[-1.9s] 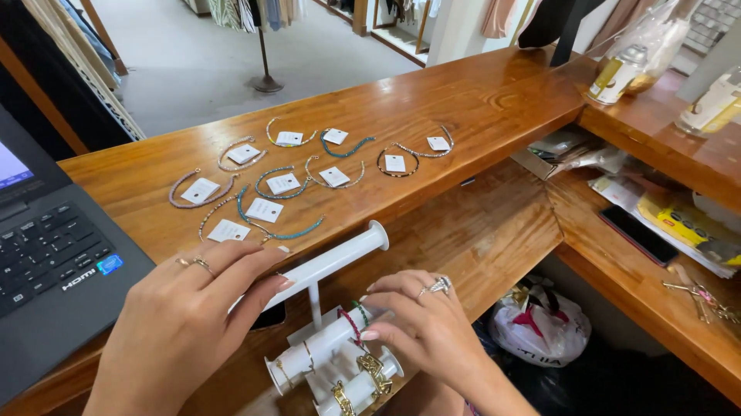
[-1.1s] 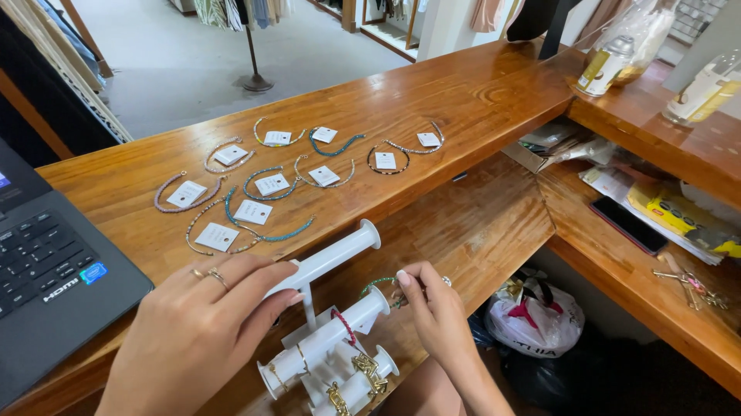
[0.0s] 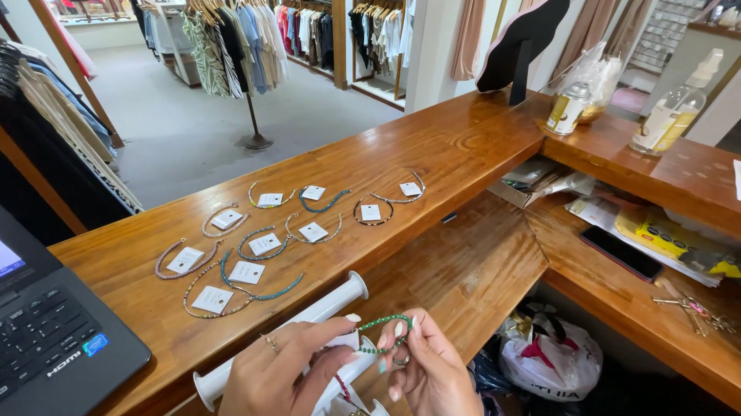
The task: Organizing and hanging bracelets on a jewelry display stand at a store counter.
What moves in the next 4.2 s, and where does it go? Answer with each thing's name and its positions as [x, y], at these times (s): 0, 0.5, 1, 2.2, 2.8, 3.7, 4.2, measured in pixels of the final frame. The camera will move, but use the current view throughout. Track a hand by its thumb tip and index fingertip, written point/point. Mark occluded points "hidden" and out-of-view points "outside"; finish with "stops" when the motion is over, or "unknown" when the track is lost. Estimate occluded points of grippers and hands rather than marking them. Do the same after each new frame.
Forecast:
green beaded bracelet: [384, 328] [376, 383] [389, 389] [406, 366] [388, 361] [383, 369] [381, 402]
small white price tag: [344, 341] [358, 363] [365, 378] [357, 390] [362, 386] [369, 380] [365, 375]
left hand: [348, 349]/[350, 323] [354, 361]/[359, 347] [360, 377]/[370, 365] [393, 388]/[376, 376] [390, 380]/[391, 345] [393, 379]/[384, 352] [368, 368]/[379, 359]
right hand: [411, 327]/[400, 336] [386, 351]/[382, 361] [403, 342]/[393, 357] [429, 349]/[412, 357] [401, 351]/[402, 383] [396, 358]/[402, 388] [402, 354]/[404, 390]

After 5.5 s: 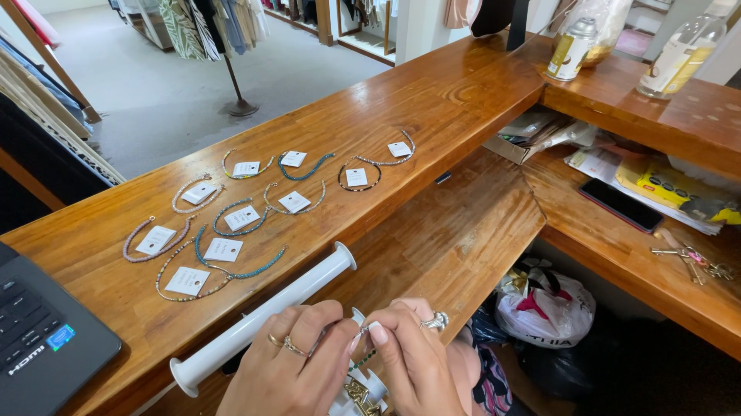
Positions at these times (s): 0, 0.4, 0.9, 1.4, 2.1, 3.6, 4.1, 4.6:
green beaded bracelet: [364, 357] [371, 358] [366, 359] [356, 362] [354, 361] [351, 372] [368, 330] [385, 337]
left hand: [343, 334]/[350, 326] [354, 347]/[355, 339] [349, 346]/[352, 335] [343, 337]/[357, 325] [342, 338]/[351, 326] [339, 341]/[353, 334] [320, 344]/[323, 331] [287, 326]/[294, 314]
right hand: [379, 325]/[362, 338] [382, 331]/[371, 339] [381, 336]/[369, 352] [379, 330]/[366, 349] [372, 335]/[363, 347] [380, 345]/[362, 361] [428, 305]/[410, 310] [476, 294]/[454, 297]

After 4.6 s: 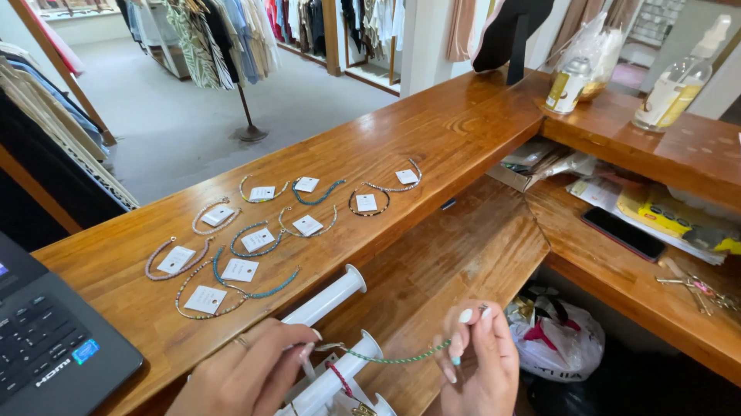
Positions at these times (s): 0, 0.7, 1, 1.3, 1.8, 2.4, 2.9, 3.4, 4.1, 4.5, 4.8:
green beaded bracelet: [396, 359] [370, 119] [350, 144] [334, 163] [323, 174] [332, 176] stops
red beaded bracelet: [339, 378] [339, 378] [339, 378] [339, 378] [339, 378] [339, 378] [339, 378] [339, 378] [377, 331] [403, 307] [418, 321]
small white price tag: [308, 365] [247, 329] [244, 329] [241, 328] [236, 327] [312, 193] [342, 167] stops
small white price tag: hidden hidden hidden hidden hidden hidden hidden hidden hidden [384, 328] [384, 354]
white tiered bracelet display stand: [315, 370] [315, 370] [315, 370] [315, 370] [315, 370] [315, 370] [315, 370] [305, 374] [303, 375] [297, 328] [297, 328]
left hand: [304, 346]/[311, 334] [242, 337]/[250, 334] [232, 342]/[246, 335] [216, 341]/[247, 310] [231, 325]/[247, 292] [272, 317]/[216, 265] [220, 313]/[188, 276] [268, 345]/[257, 334] [289, 343]/[277, 334] [374, 354]/[353, 313] [410, 368]/[402, 319]
right hand: [486, 318]/[464, 321] [354, 82]/[359, 87] [310, 152]/[323, 140] [349, 164]/[352, 163] [332, 151]/[334, 159] [323, 186]/[337, 193] [361, 147]/[376, 157] [334, 394]/[341, 356] [385, 318]/[382, 331] [440, 300]/[427, 304] [437, 330]/[419, 319]

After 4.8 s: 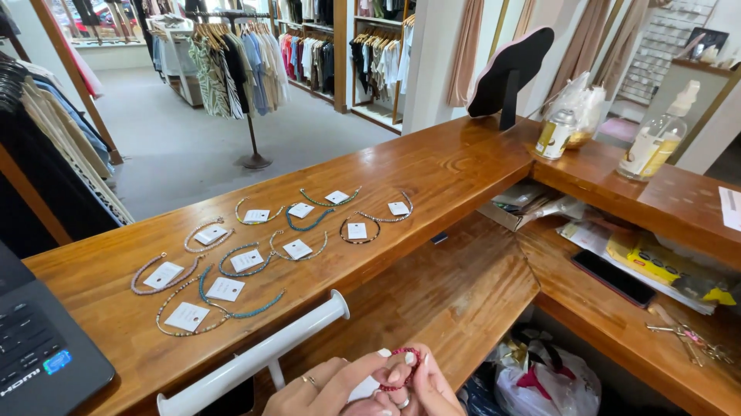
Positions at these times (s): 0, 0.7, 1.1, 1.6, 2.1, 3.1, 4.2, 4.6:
red beaded bracelet: [402, 356] [367, 390] [366, 380] [366, 388] [350, 396] [359, 398] stops
small white price tag: [364, 388] [346, 380] [342, 383] [337, 387] [325, 408] hidden hidden hidden
left hand: [385, 401]/[381, 350] [335, 364]/[359, 357] [353, 374]/[359, 351] [344, 394]/[339, 384] [375, 415]/[355, 381] [351, 379]/[348, 385] [358, 380]/[347, 387] [350, 388]/[345, 392]
right hand: [421, 367]/[403, 354] [376, 372]/[370, 370] [374, 389]/[364, 378] [375, 387]/[363, 384] [359, 385]/[358, 391] [382, 381]/[370, 398] [377, 387]/[366, 387] [370, 402]/[361, 398]

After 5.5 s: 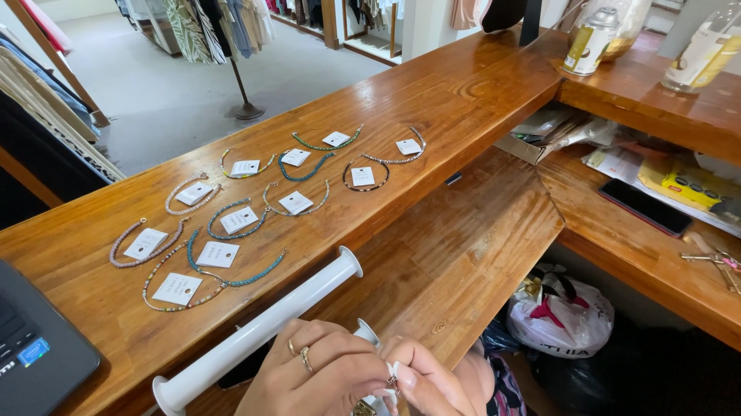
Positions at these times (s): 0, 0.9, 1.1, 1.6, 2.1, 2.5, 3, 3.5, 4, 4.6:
red beaded bracelet: [391, 381] [404, 376] [406, 376] [402, 374] [412, 385] [407, 389] [396, 391] [398, 387] [342, 352] [257, 353]
small white price tag: hidden hidden hidden hidden hidden hidden [324, 389] [316, 384] [363, 338] [349, 353]
left hand: [381, 376]/[382, 369] [386, 370]/[385, 366] [387, 374]/[388, 365] [387, 372]/[384, 368] [397, 381]/[397, 372] [395, 379]/[395, 376] [388, 367]/[384, 381] [376, 357]/[375, 379] [329, 335]/[328, 323] [224, 321]/[210, 317]
right hand: [400, 370]/[389, 395] [411, 369]/[402, 402] [411, 371]/[397, 397] [405, 362]/[399, 393] [417, 363]/[402, 382] [409, 367]/[398, 388] [408, 369]/[398, 387] [417, 361]/[404, 379] [372, 347]/[365, 317] [319, 372]/[320, 364]

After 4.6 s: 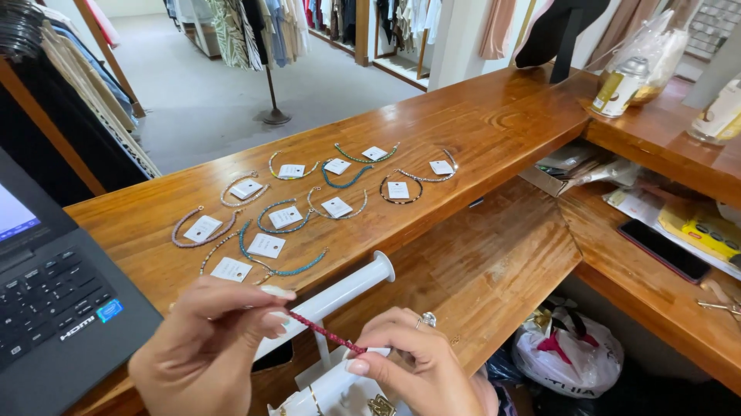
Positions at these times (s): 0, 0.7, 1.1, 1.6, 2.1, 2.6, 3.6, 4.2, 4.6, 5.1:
red beaded bracelet: [324, 332] [214, 331] [239, 317] [307, 283] [367, 179] [395, 131] [405, 149] stops
small white price tag: [377, 352] hidden hidden [411, 138] stops
white tiered bracelet display stand: [324, 352] [324, 352] [324, 352] [324, 352] [324, 352] [324, 352] [319, 365] [337, 366] [347, 355] [375, 333]
left hand: [282, 304]/[272, 299] [106, 322]/[144, 307] [176, 311]/[165, 307] [280, 292]/[268, 284] [243, 277]/[246, 269] [253, 279]/[255, 272] [279, 311]/[284, 309] [232, 298]/[235, 299] [194, 283]/[199, 285] [87, 283]/[92, 282]
right hand: [351, 364]/[351, 358] [432, 147]/[432, 142] [415, 138]/[409, 132] [341, 295]/[313, 289] [414, 111]/[417, 114] [399, 145]/[403, 141] [371, 381]/[361, 352] [389, 390]/[384, 365] [401, 375]/[393, 352] [436, 334]/[424, 317]

